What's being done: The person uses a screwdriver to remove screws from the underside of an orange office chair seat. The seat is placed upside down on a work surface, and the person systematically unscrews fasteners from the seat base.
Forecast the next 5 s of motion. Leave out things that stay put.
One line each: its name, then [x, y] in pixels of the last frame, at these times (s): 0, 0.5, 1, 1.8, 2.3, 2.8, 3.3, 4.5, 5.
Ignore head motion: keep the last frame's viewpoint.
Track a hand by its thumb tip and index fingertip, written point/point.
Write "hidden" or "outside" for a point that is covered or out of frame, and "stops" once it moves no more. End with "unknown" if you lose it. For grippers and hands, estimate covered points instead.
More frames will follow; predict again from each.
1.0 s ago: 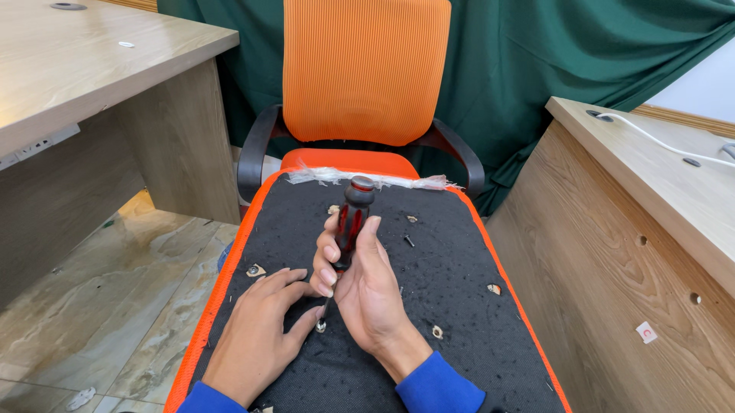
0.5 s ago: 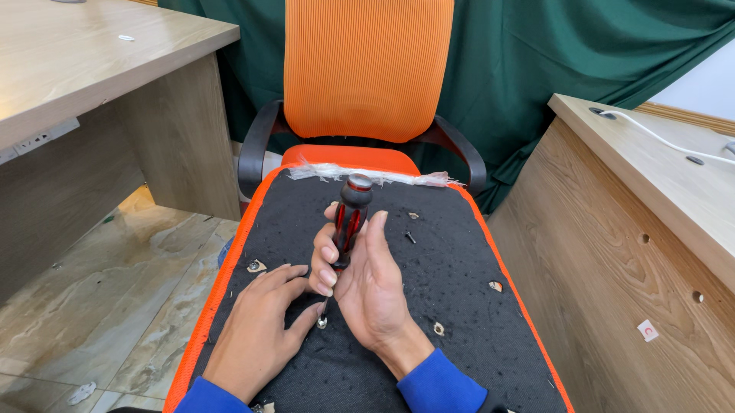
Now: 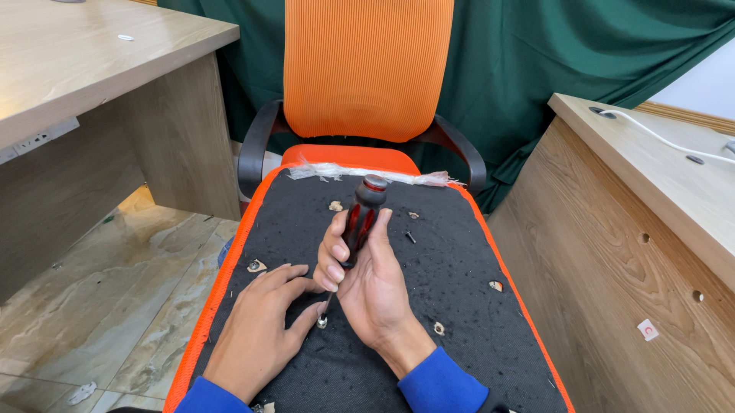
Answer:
left hand: [321, 309]/[315, 287] [320, 310]/[314, 288] [321, 309]/[315, 287] [319, 309]/[314, 287] [320, 309]/[314, 286] [321, 309]/[313, 287] [319, 309]/[313, 287] [315, 304]/[311, 279] [322, 303]/[309, 260]

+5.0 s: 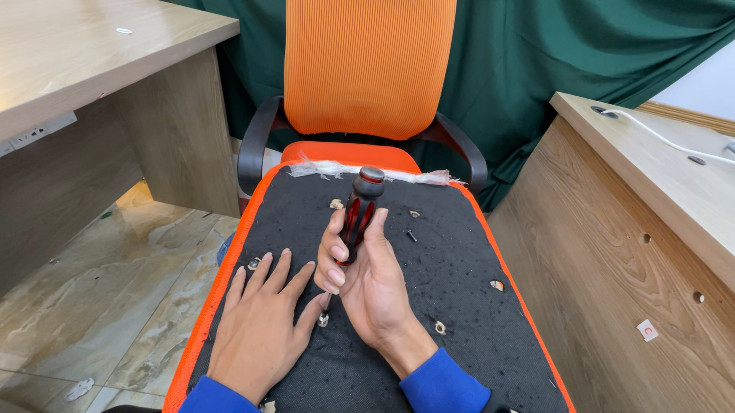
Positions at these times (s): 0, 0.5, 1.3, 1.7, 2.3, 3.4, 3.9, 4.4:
left hand: [324, 301]/[310, 258] [324, 301]/[313, 258] [324, 301]/[315, 261] [325, 302]/[315, 261] [322, 302]/[315, 261] [329, 325]/[326, 304] stops

